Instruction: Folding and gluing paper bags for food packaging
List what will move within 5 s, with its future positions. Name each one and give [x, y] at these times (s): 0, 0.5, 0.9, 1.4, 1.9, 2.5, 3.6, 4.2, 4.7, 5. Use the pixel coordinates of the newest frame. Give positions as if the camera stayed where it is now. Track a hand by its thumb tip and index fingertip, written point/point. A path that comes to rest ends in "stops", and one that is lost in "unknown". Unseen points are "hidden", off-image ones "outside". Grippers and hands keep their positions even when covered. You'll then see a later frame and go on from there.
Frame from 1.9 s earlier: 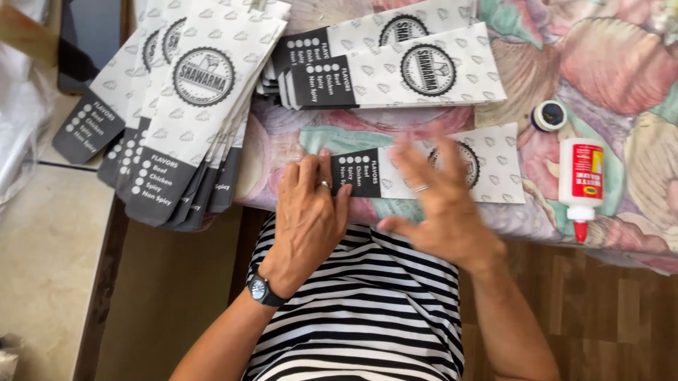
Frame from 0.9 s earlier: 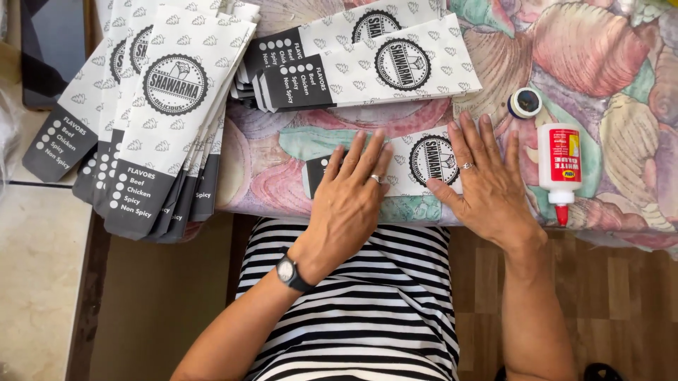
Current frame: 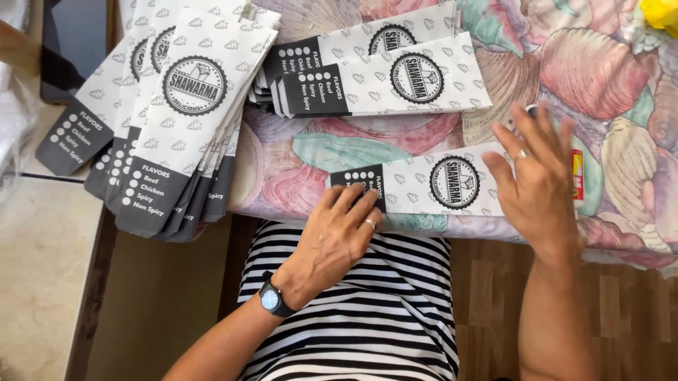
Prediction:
shawarma paper bag: [426, 184] [341, 161] [201, 99] [194, 107] stops
shawarma paper bag: [388, 81] [393, 84] [413, 176] [413, 175] [416, 175] [416, 173] [419, 159] [417, 180] [411, 176] [410, 175]
white glue bottle with red nozzle: [575, 178] [575, 178] [575, 178] [619, 187] [563, 217] [528, 199] [387, 191] [558, 191] [554, 186] [554, 186]
left hand: [368, 219]/[380, 211] [243, 191]/[247, 184] [141, 140]/[134, 156] [375, 206]/[375, 186] [375, 191]/[366, 188] [366, 170]/[345, 187] [364, 155]/[354, 168] [368, 206]/[372, 191] [332, 206]/[344, 193] [335, 207]/[344, 194]
right hand: [484, 157]/[494, 127] [463, 121]/[455, 135] [489, 198]/[480, 181] [597, 202]/[621, 197] [544, 230]/[576, 202] [520, 204]/[551, 198] [381, 208]/[407, 185] [572, 182]/[587, 172] [475, 204]/[470, 201] [477, 200]/[471, 200]

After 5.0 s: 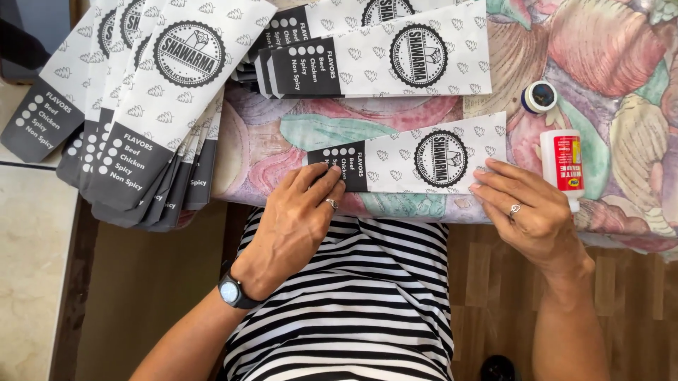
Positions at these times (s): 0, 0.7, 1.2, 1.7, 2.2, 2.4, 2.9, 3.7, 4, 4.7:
left hand: [331, 195]/[341, 181] [323, 195]/[356, 177] [342, 197]/[354, 193] [351, 195]/[362, 193] [353, 215]/[382, 187] [351, 210]/[379, 187] [421, 184]/[418, 144] [356, 194]/[330, 151] [354, 194]/[330, 151] [288, 207]/[322, 151]
right hand: [482, 187]/[475, 188] [485, 186]/[479, 189] [450, 185]/[449, 189] [452, 189]/[449, 195] [445, 175]/[450, 159] [430, 193]/[434, 137] [438, 195]/[435, 136] [369, 253]/[381, 150] [468, 176]/[517, 109] [506, 188]/[521, 145]

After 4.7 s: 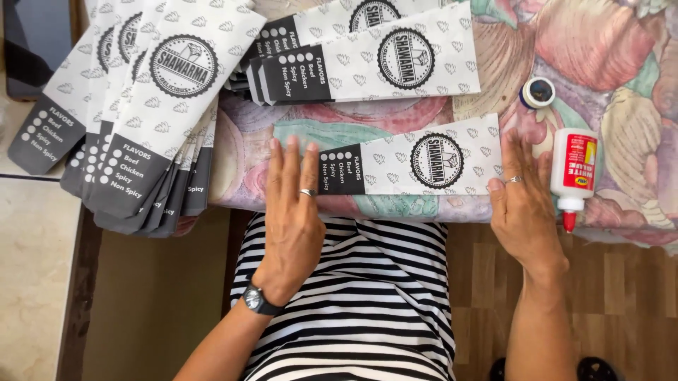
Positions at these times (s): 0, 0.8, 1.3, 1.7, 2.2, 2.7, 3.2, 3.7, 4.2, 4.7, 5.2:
shawarma paper bag: [408, 163] [150, 101] [149, 108] stops
shawarma paper bag: [372, 64] [374, 67] [379, 165] [382, 164] [391, 157] [391, 155] [387, 150] [384, 138] [380, 165] [374, 162] [372, 159]
white glue bottle with red nozzle: [574, 169] [574, 169] [574, 169] [574, 169] [607, 181] [551, 181] [495, 181] [356, 180] [571, 168] [552, 165] [552, 165]
left hand: [282, 206]/[309, 149] [112, 133]/[90, 148] [346, 209]/[347, 188] [340, 200]/[343, 179] [324, 158]/[321, 162] [325, 155]/[312, 166] [323, 146]/[318, 159] [321, 145]/[327, 147] [338, 193]/[329, 190] [296, 201]/[308, 188] [291, 199]/[307, 191]
right hand: [495, 180]/[508, 137] [438, 127]/[407, 113] [452, 211]/[426, 197] [569, 165]/[599, 145] [589, 192]/[606, 172] [542, 185]/[571, 184] [495, 189]/[550, 172] [359, 197]/[381, 167] [583, 155]/[584, 162] [450, 189]/[445, 185] [452, 180]/[449, 180]

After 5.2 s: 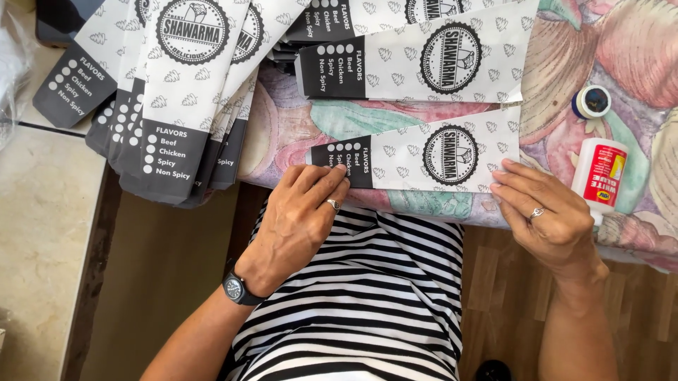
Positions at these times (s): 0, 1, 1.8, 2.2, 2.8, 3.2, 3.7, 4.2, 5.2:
shawarma paper bag: [418, 156] [423, 157] [422, 160] [423, 162] [431, 161] [427, 160] [426, 163] [423, 163] [194, 64]
shawarma paper bag: [415, 61] [415, 61] [415, 61] [415, 61] [415, 61] [415, 61] [415, 61] [415, 61] [412, 135]
left hand: [328, 187]/[345, 181] [329, 190]/[362, 178] [397, 167]/[411, 146] [380, 180]/[356, 172] [343, 182]/[322, 143] [344, 182]/[325, 144] [411, 183]/[409, 143] [399, 205]/[317, 137] [278, 116]/[303, 112]
right hand: [496, 187]/[493, 187] [504, 190]/[502, 189] [432, 194]/[437, 131] [431, 197]/[439, 134] [375, 247]/[391, 152] [493, 149]/[537, 113] [450, 192]/[482, 123] [446, 200]/[504, 113] [504, 180]/[507, 162]

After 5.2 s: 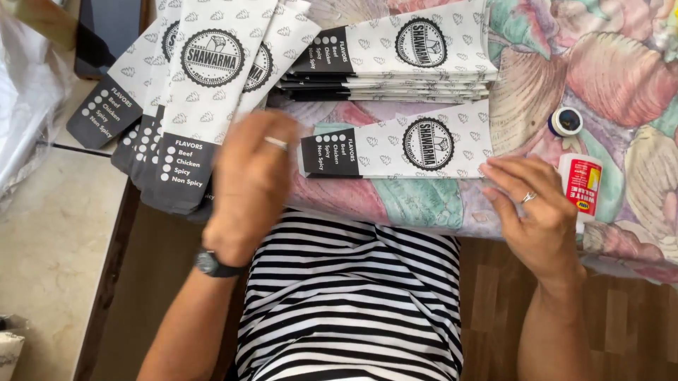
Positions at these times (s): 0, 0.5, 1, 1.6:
white glue bottle with red nozzle: [579, 188] [595, 189] [506, 161] [559, 160]
left hand: [279, 129]/[301, 124] [367, 174]/[365, 161] [353, 140]/[338, 150] [356, 136]/[335, 148]
right hand: [483, 184]/[483, 168] [587, 188]/[605, 181] [496, 164]/[537, 139] [553, 161]/[591, 152]

